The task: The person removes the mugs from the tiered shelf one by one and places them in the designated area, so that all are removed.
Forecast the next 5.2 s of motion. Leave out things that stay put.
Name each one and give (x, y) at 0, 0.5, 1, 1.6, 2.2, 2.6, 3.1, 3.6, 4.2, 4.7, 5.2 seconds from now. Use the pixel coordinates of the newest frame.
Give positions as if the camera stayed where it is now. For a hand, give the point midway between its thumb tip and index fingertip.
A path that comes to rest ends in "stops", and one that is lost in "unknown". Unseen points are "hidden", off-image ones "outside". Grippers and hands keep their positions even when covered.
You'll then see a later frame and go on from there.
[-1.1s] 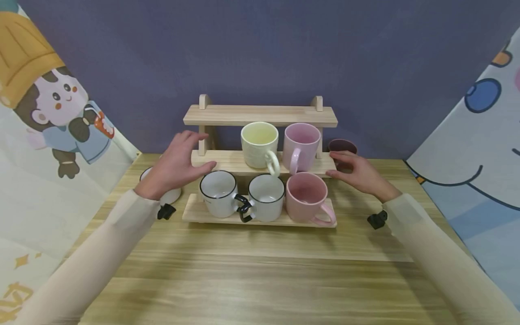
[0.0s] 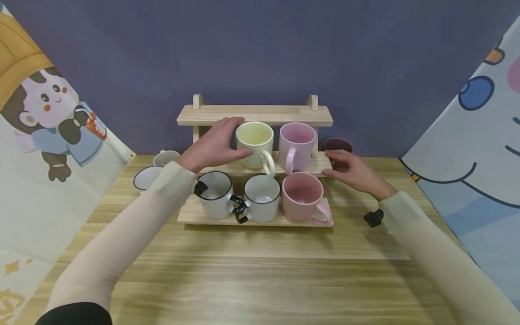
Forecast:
pale yellow mug: (255, 144) (256, 144) (256, 144) (248, 144) (226, 136) (199, 133) (160, 142) (144, 171) (147, 206) (148, 213) (146, 212)
left hand: (251, 136) (257, 133) (258, 136) (248, 139) (223, 127) (196, 124) (157, 134) (138, 165) (142, 203) (144, 210) (141, 208)

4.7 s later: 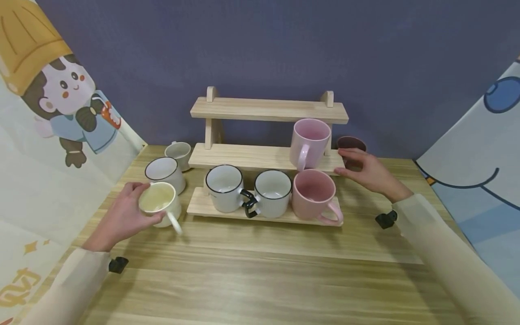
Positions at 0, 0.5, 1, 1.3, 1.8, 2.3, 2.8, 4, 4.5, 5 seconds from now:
left hand: (155, 201) (153, 198) (156, 187) (169, 169) (195, 161) (200, 155) (201, 157) (204, 157) stops
right hand: (341, 161) (341, 161) (340, 161) (341, 161) (341, 161) (341, 161) (337, 135) (309, 131) (311, 130) (314, 127)

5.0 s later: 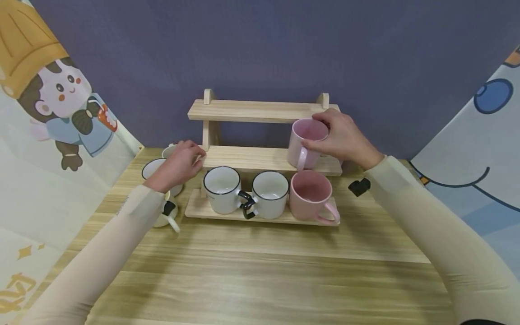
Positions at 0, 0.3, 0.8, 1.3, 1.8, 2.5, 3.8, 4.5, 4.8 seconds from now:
light pink mug: (308, 144) (318, 137) (356, 141) (373, 155) (369, 172) (362, 179) (354, 179) (357, 178) (361, 173)
left hand: (204, 159) (204, 159) (203, 159) (203, 159) (202, 158) (198, 148) stops
right hand: (311, 128) (323, 123) (363, 127) (380, 143) (376, 163) (367, 172) (359, 171) (363, 168) (363, 163)

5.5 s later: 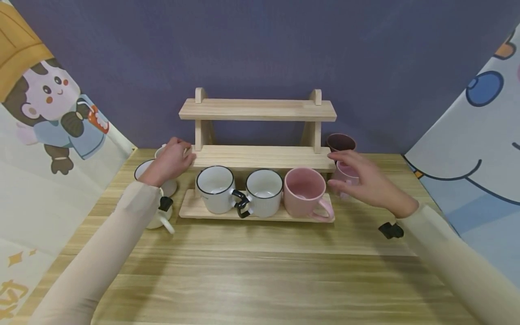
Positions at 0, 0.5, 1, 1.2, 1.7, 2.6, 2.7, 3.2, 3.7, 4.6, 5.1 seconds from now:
wide dusty pink mug: (305, 192) (305, 192) (305, 192) (305, 192) (305, 192) (306, 193) (306, 193) (315, 194) (326, 194) (356, 199) (368, 205)
right hand: (333, 171) (320, 182) (312, 188) (310, 189) (308, 187) (305, 191) (306, 192) (317, 193) (330, 190) (362, 196) (372, 201)

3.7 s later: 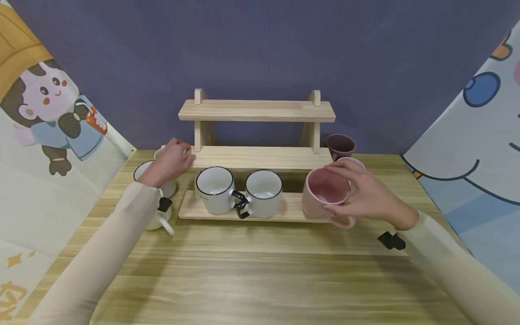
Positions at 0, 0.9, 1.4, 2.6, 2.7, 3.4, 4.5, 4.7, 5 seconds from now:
wide dusty pink mug: (326, 194) (355, 200) (367, 206) (364, 205) (364, 204) (360, 207) stops
right hand: (329, 190) (361, 196) (372, 201) (368, 200) (367, 200) (368, 197) (356, 191) (352, 191) (348, 189)

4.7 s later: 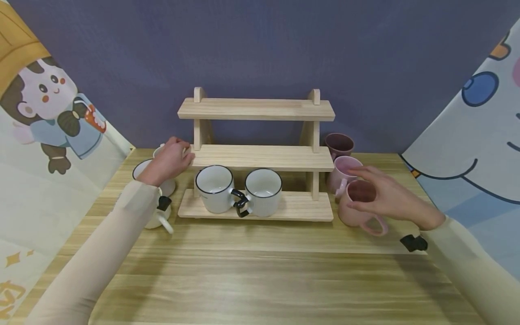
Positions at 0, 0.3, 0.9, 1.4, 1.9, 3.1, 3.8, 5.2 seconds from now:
white mug with black rim and handle: (263, 191) (263, 191) (263, 191) (263, 191) (263, 191) (263, 191) (263, 192) (293, 196)
right hand: (351, 189) (347, 188) (335, 183) (325, 180) (315, 183) (267, 190) (263, 188) (294, 191)

